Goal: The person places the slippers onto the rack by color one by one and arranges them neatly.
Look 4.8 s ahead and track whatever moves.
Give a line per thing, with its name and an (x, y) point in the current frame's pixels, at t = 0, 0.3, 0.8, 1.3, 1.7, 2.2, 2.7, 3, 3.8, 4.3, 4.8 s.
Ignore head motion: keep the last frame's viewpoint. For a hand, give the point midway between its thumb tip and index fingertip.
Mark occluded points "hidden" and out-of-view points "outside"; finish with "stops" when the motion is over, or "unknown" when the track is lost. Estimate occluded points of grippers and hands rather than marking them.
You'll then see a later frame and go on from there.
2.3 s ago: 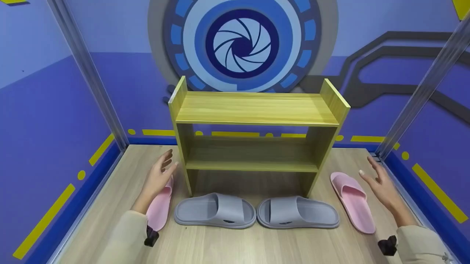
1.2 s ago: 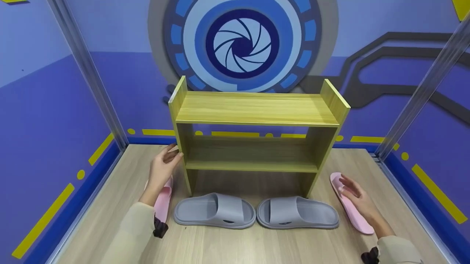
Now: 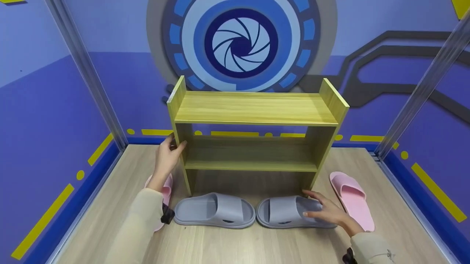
gray slipper: (297, 213) (297, 213) (297, 213) (297, 213) (297, 215) (298, 214) (301, 212) (302, 210) (303, 203) (305, 199) (307, 190)
right hand: (307, 204) (303, 206) (301, 210) (300, 212) (300, 213) (302, 212) (307, 210) (309, 208) (309, 200) (310, 197) (312, 189)

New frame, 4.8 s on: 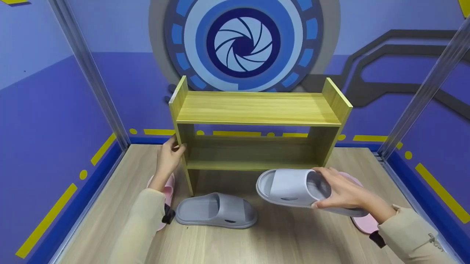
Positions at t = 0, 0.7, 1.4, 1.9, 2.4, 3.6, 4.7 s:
gray slipper: (309, 191) (311, 176) (310, 152) (309, 141) (304, 125) (299, 116) (290, 113)
right hand: (314, 190) (317, 175) (319, 153) (318, 141) (312, 124) (307, 110) (296, 110)

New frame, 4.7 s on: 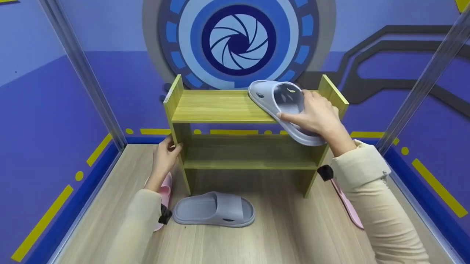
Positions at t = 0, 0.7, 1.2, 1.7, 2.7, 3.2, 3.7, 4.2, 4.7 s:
gray slipper: (286, 111) (280, 105) (279, 102) stops
right hand: (292, 108) (285, 101) (283, 98) (281, 95) (308, 80) (340, 79) (343, 103) (326, 132) (322, 143)

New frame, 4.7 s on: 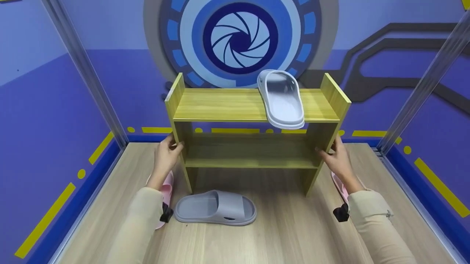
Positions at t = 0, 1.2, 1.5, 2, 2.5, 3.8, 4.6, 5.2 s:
left hand: (186, 142) (187, 150) (188, 161) (195, 188) (211, 202) (213, 206) (216, 209) (216, 211)

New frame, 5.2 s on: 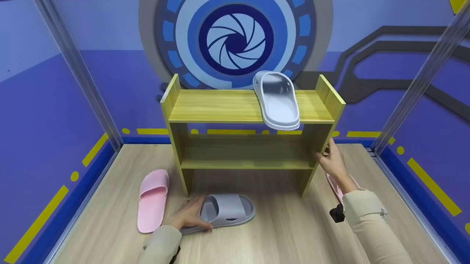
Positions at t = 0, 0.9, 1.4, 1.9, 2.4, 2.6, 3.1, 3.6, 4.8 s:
gray slipper: (214, 213) (218, 214) (222, 213) (228, 211) (229, 206) (228, 202) (227, 194) (225, 186) (218, 166)
left hand: (212, 213) (218, 212) (221, 211) (226, 209) (226, 204) (226, 201) (224, 192) (223, 185) (215, 164)

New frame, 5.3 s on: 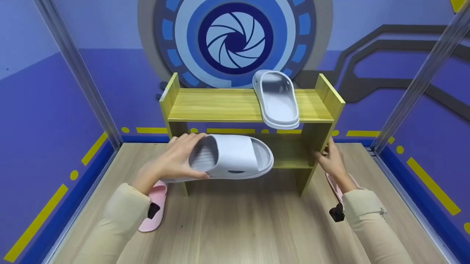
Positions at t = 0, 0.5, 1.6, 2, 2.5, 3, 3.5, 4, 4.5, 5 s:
gray slipper: (214, 159) (213, 150) (207, 128) (211, 121) (211, 112) (210, 112) (209, 112) (209, 112) (209, 112) (215, 110)
left hand: (212, 158) (209, 148) (203, 127) (207, 119) (210, 109) (209, 109) (202, 116) (185, 126) (180, 132) (197, 131)

